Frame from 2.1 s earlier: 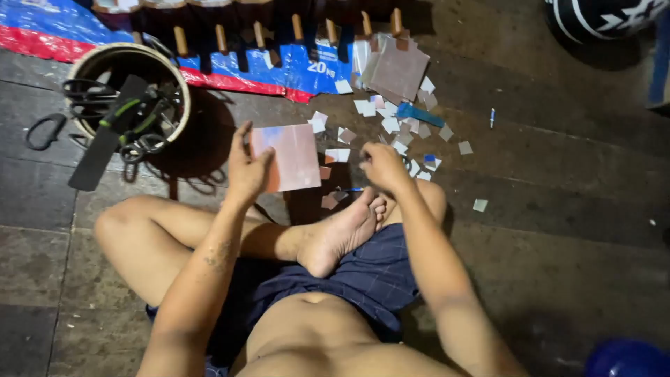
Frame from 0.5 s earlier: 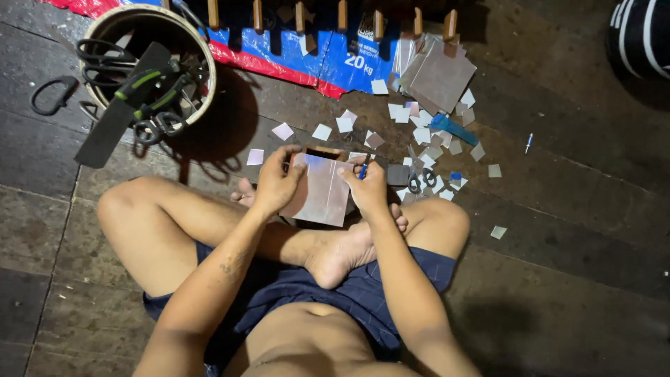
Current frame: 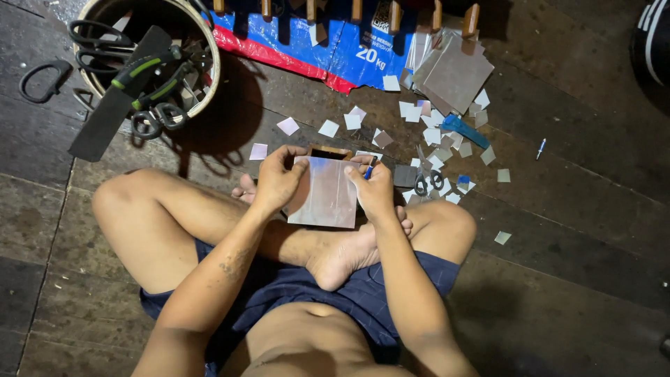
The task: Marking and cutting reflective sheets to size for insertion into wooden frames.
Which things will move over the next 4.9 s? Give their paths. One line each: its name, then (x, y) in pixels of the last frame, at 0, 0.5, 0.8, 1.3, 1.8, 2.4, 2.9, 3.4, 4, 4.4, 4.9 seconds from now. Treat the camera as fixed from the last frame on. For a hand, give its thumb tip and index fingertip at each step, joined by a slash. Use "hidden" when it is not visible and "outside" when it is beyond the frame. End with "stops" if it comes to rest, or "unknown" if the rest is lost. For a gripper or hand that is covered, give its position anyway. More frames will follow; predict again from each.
blue marker pen: (370, 169) (369, 168) (368, 170) (367, 171) (369, 172) (368, 172) (369, 173) (368, 173) (413, 146) (359, 168) (385, 170)
right hand: (347, 171)/(351, 163) (348, 171)/(352, 164) (347, 172)/(352, 164) (348, 171)/(352, 163) (349, 172)/(354, 163) (349, 172)/(354, 164) (350, 173)/(355, 164) (351, 172)/(355, 165) (418, 134)/(402, 133) (344, 163)/(353, 161) (370, 165)/(382, 166)

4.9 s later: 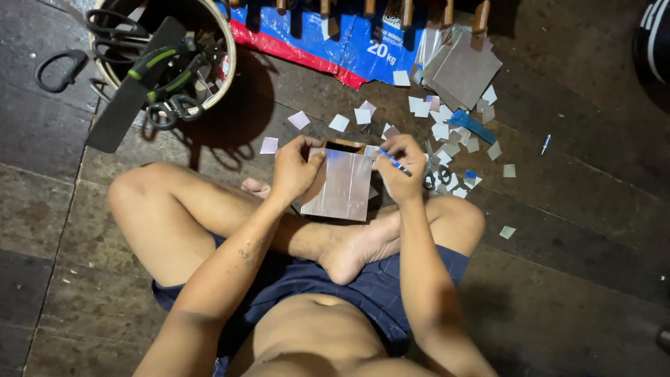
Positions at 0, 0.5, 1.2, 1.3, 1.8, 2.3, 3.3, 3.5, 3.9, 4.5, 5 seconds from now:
blue marker pen: (393, 161) (348, 160) (347, 158) (347, 158) (346, 158) (379, 171) (380, 171) (380, 170) (379, 171) (375, 175) (363, 167)
wooden frame with handle: (343, 147) (329, 145) (329, 144) (328, 143) (327, 144) (344, 148) (343, 147) (343, 148) (343, 148) (341, 147) (337, 146)
right hand: (377, 156)/(390, 158) (334, 159)/(345, 160) (330, 154)/(340, 157) (328, 155)/(341, 158) (330, 153)/(340, 156) (363, 164)/(373, 168) (364, 163)/(374, 168) (364, 163)/(373, 167) (364, 164)/(373, 168) (356, 168)/(368, 170) (347, 162)/(356, 165)

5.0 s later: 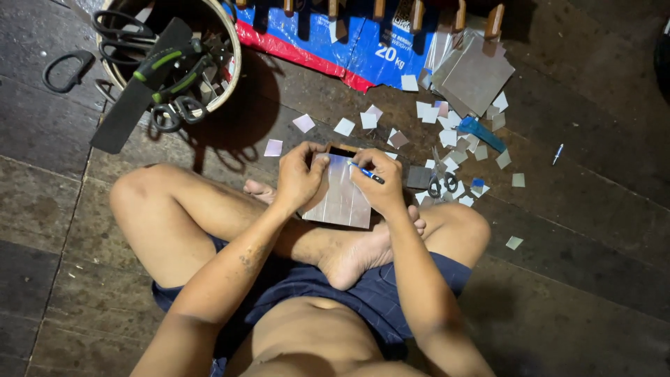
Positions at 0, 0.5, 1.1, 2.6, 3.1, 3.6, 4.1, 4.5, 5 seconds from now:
square reflective sheet: (339, 193) (340, 191) (366, 188) (341, 199) stops
blue marker pen: (367, 173) (368, 172) (409, 236) (392, 197) (387, 196) (389, 193) (388, 195) (388, 194) (394, 192)
wooden frame with handle: (342, 151) (343, 151) (356, 234) (344, 162) stops
left hand: (326, 161)/(324, 153) (326, 160)/(325, 152) (337, 158)/(334, 148) (324, 183)/(321, 160) (323, 173)/(320, 158) stops
right hand: (352, 167)/(361, 171) (352, 168)/(360, 170) (383, 220)/(400, 194) (362, 190)/(371, 172) (364, 183)/(368, 170) (365, 182)/(366, 172) (363, 181)/(365, 171) (362, 181)/(366, 172) (376, 178)/(380, 169)

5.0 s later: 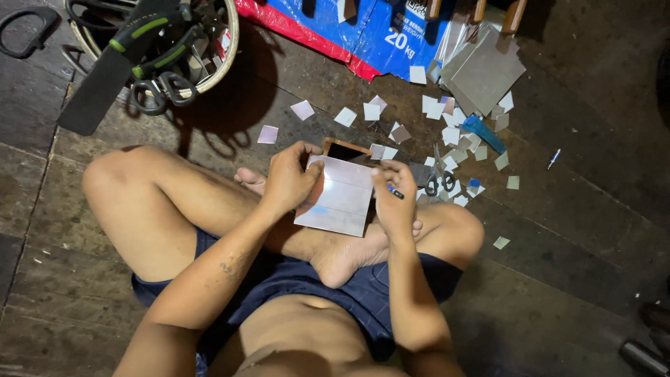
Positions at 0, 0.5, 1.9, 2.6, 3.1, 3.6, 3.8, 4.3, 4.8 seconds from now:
square reflective sheet: (336, 196) (333, 196) (331, 195) (334, 195) (335, 192) (335, 192) (337, 192) (376, 183) (376, 196)
blue marker pen: (394, 191) (371, 177) (350, 167) (382, 183) (382, 181) (386, 177) (416, 192) (427, 232) (438, 231)
wooden frame with handle: (345, 151) (341, 149) (331, 146) (344, 150) (344, 149) (347, 147) (349, 149) (344, 151) (338, 153)
left hand: (320, 166)/(320, 154) (319, 165)/(319, 154) (318, 163)/(318, 153) (320, 162)/(318, 152) (318, 162)/(318, 151) (320, 160)/(319, 149) (317, 161)/(321, 151) (338, 161)/(334, 148) (328, 155)/(325, 148)
right hand: (376, 174)/(381, 164) (353, 168)/(362, 171) (333, 159)/(339, 163) (365, 171)/(374, 177) (364, 171)/(374, 177) (368, 168)/(375, 170) (417, 175)/(411, 169) (404, 209)/(408, 199) (412, 205)/(415, 206)

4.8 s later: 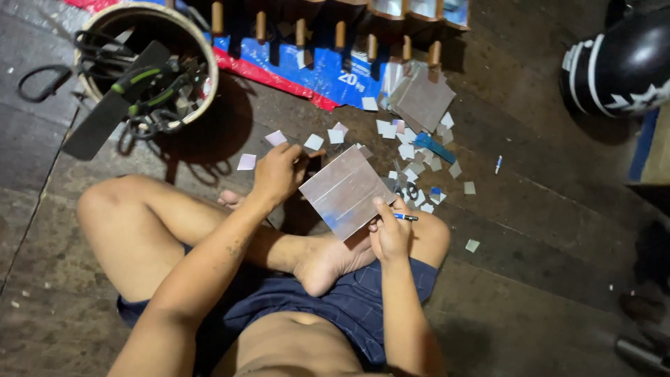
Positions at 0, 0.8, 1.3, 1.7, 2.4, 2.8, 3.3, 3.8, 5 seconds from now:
square reflective sheet: (348, 193) (314, 185) (312, 190) (312, 190) (311, 191) (305, 192) (306, 192) (307, 191) (312, 189)
blue marker pen: (403, 217) (363, 181) (361, 182) (361, 182) (368, 180) (321, 164) (321, 163) (322, 162) (354, 174)
wooden frame with handle: (312, 162) (320, 151) (319, 153) (321, 154) (319, 153) (309, 149) (308, 149) (308, 148) (320, 151)
left hand: (304, 166)/(301, 161) (296, 167)/(292, 149) (296, 161)/(296, 151) stops
right hand: (378, 197)/(382, 197) (338, 175)/(343, 160) (336, 174)/(341, 165) (337, 175)/(341, 167) (347, 170)/(351, 161) (306, 160)/(311, 161) (306, 159)/(311, 159) (306, 158)/(312, 159) (338, 168)/(346, 171)

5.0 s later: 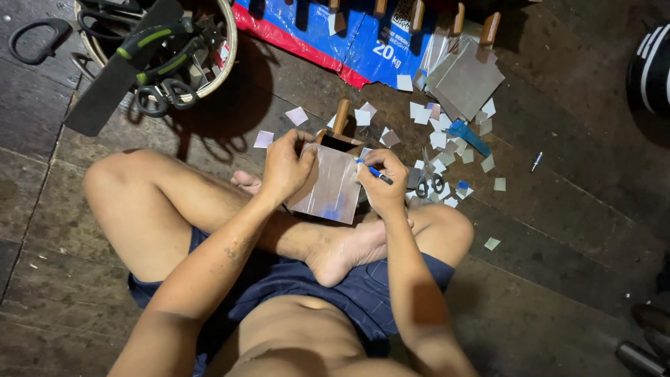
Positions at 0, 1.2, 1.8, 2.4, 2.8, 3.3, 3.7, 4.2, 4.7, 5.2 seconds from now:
square reflective sheet: (327, 184) (342, 174) (369, 198) (332, 190) (326, 190) stops
blue marker pen: (375, 172) (408, 208) (434, 223) (391, 187) (377, 185) (376, 185) (379, 186) stops
left hand: (314, 152)/(312, 143) (314, 144)/(314, 135) (334, 154)/(338, 140) (306, 148)/(308, 154) (309, 173)/(309, 148) (311, 165)/(311, 152) stops
right hand: (357, 164)/(366, 168) (393, 186)/(397, 176) (408, 191)/(413, 187) (358, 167)/(365, 163) (353, 170)/(363, 163) (352, 175)/(357, 165) (353, 174)/(357, 166) (352, 174)/(355, 166) (352, 174)/(355, 166) (359, 176)/(358, 167)

